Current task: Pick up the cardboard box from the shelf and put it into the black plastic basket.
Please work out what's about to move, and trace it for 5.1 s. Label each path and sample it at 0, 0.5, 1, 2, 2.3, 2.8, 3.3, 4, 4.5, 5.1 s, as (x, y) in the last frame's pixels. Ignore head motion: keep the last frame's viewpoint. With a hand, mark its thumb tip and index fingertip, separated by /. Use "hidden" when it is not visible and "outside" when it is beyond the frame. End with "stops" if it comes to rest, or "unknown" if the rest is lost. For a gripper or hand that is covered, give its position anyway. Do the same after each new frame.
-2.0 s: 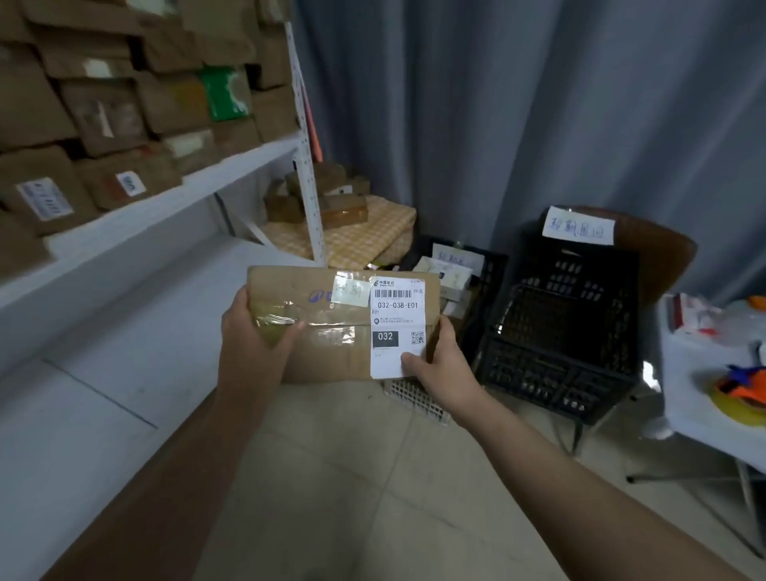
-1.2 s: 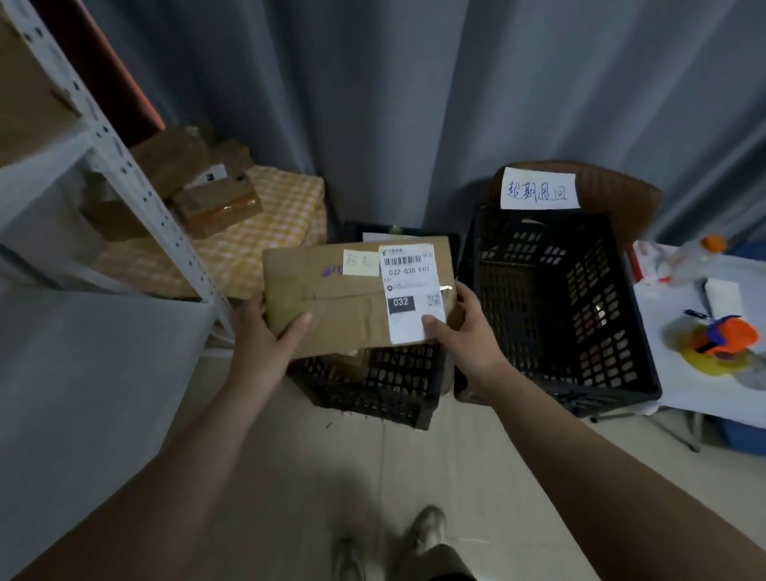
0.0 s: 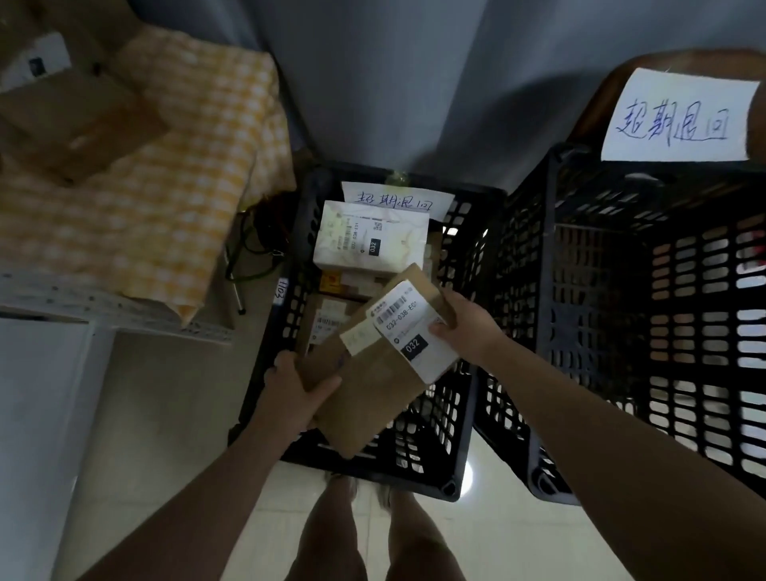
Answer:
flat cardboard box with 032 label: (377, 359) (402, 386) (387, 379) (380, 380) (386, 384) stops
left hand: (340, 377)/(298, 350) (387, 370)/(359, 335) (368, 368)/(353, 332) (345, 350)/(336, 323) (308, 350)/(300, 336) unknown
right hand: (430, 322)/(435, 288) (418, 333)/(408, 306) (417, 342)/(439, 306) (408, 339)/(412, 309) (387, 326)/(378, 301) unknown

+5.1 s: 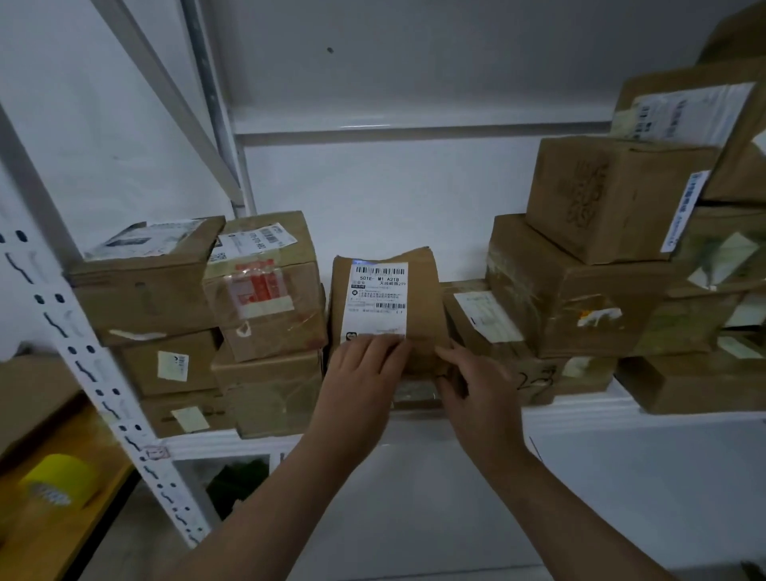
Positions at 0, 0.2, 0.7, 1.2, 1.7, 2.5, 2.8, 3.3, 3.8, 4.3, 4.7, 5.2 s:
cardboard box with blue-topped 501E label: (616, 199) (616, 199) (616, 199) (634, 192) (595, 171) (515, 171) (498, 179) (595, 337) outside hidden outside outside
left hand: (386, 382)/(400, 346) (389, 384)/(396, 343) (418, 349)/(414, 330) (658, 199)/(658, 117) (610, 190)/(583, 146) (462, 245)/(454, 148) (444, 253)/(433, 157) (544, 389)/(508, 313) outside unknown
right hand: (439, 383)/(437, 350) (439, 362)/(436, 335) (473, 338)/(468, 312) (687, 220)/(709, 169) (639, 225)/(666, 164) (567, 233)/(617, 156) (545, 244)/(593, 166) (613, 396)/(684, 340) outside unknown

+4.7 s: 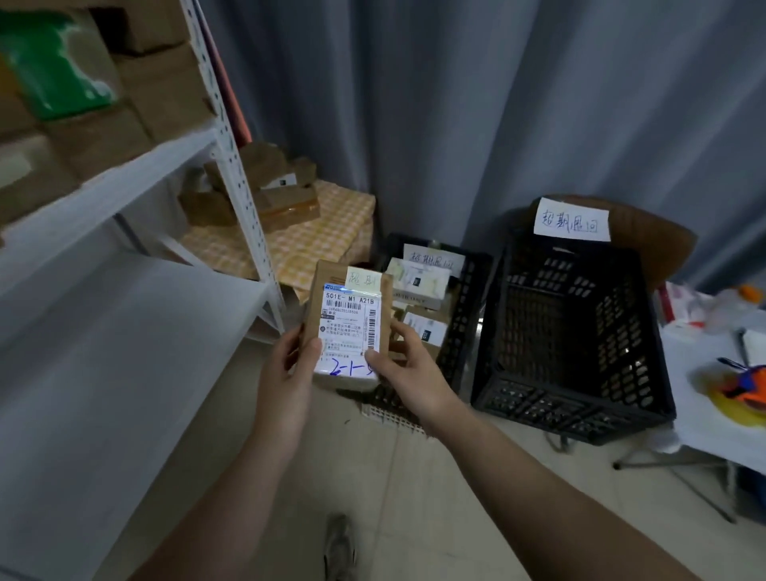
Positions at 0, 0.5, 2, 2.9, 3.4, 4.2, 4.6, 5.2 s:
cardboard box with blue-topped 501E label: (348, 325) (388, 262) (467, 273) (465, 272) (463, 267) (494, 233) hidden hidden
left hand: (318, 338)/(321, 319) (366, 281)/(364, 273) (418, 296)/(424, 284) (420, 296)/(423, 283) (414, 283)/(416, 273) (373, 240)/(369, 220) (83, 327)/(46, 297) unknown
right hand: (366, 350)/(380, 319) (390, 281)/(409, 264) (440, 292)/(458, 272) (439, 288)/(459, 266) (441, 279)/(454, 265) (421, 230)/(414, 219) (200, 261)/(191, 246) unknown

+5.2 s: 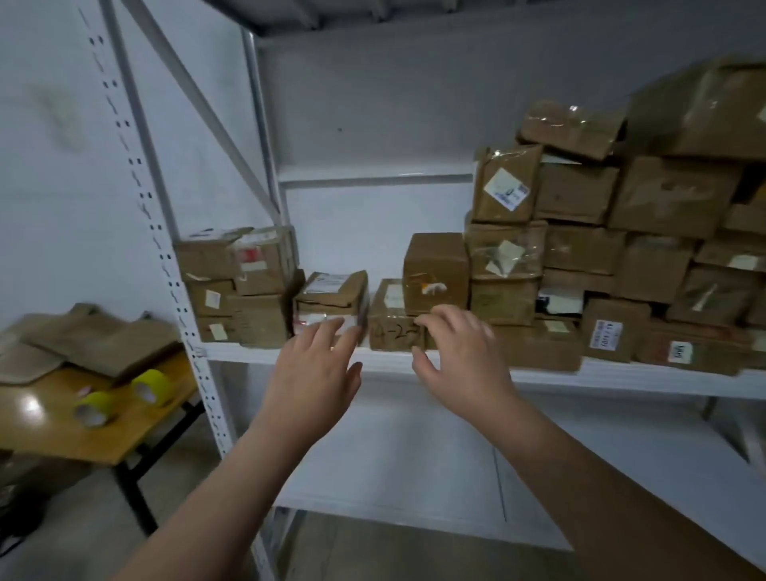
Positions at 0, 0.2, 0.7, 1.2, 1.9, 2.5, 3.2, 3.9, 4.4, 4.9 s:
cardboard box with large 502-602 label: (436, 273) (436, 273) (436, 268) (414, 252) (393, 268) (373, 244) (369, 230) (379, 237) (484, 340) outside
left hand: (355, 369)/(351, 333) (332, 349)/(330, 315) (429, 287)/(425, 243) (379, 255)/(388, 241) (346, 261)/(373, 266) (348, 273)/(362, 277) (343, 250)/(333, 223) (341, 254)/(339, 235) (430, 356)/(440, 319) outside
right hand: (414, 344)/(416, 316) (377, 329)/(386, 298) (431, 285)/(452, 260) (422, 262)/(442, 242) (366, 269)/(407, 252) (372, 245)/(405, 243) (378, 246)/(398, 230) (390, 256)/(404, 243) (502, 367)/(525, 350) outside

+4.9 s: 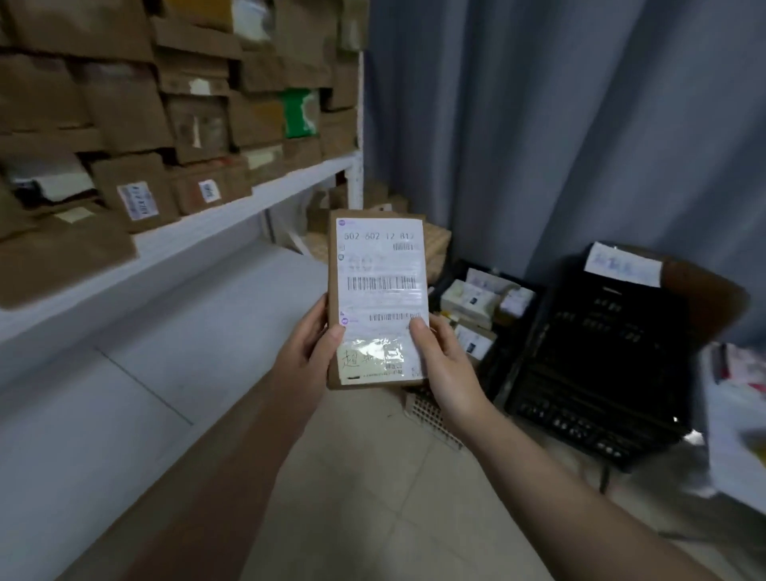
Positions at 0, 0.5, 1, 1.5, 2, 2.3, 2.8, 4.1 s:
cardboard box with large 502-602 label: (378, 298) (451, 293) (466, 246) (492, 256) (485, 265) (483, 280) (481, 277) (514, 197)
left hand: (341, 326)/(344, 289) (421, 299)/(424, 291) (441, 259)/(456, 223) (481, 258)/(504, 228) (483, 271)/(493, 249) (481, 279)/(491, 265) (472, 274)/(477, 268) (346, 158)/(331, 126)
right hand: (411, 321)/(411, 313) (466, 306)/(474, 304) (472, 256)/(487, 248) (507, 247)/(506, 244) (484, 279)/(497, 257) (484, 289)/(494, 269) (482, 281)/(487, 271) (375, 159)/(369, 137)

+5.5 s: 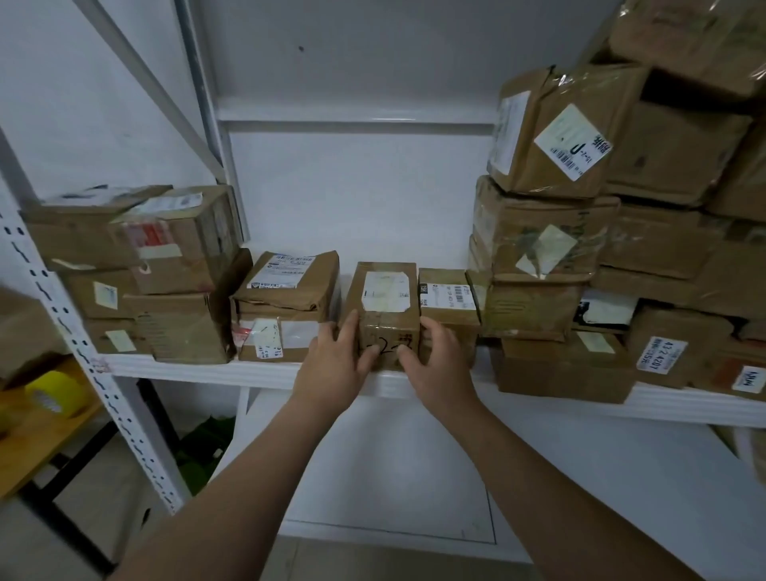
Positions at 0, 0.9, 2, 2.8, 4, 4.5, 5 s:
cardboard box marked 4-2-3: (385, 311) (367, 306) (268, 239) (258, 252) (259, 262) stops
small cardboard box with 15H label: (448, 308) (448, 308) (448, 308) (448, 308) (432, 321) (399, 338) (423, 347)
left hand: (376, 346)/(353, 308) (334, 372)/(325, 331) (243, 278)/(239, 234) (247, 282)/(244, 254) (411, 351)/(421, 326) (366, 375)/(357, 315) (367, 376)/(372, 300)
right hand: (399, 346)/(414, 315) (378, 381)/(402, 349) (284, 260)/(308, 221) (292, 288)/(302, 236) (440, 345)/(447, 319) (409, 393)/(449, 321) (451, 388)/(452, 332)

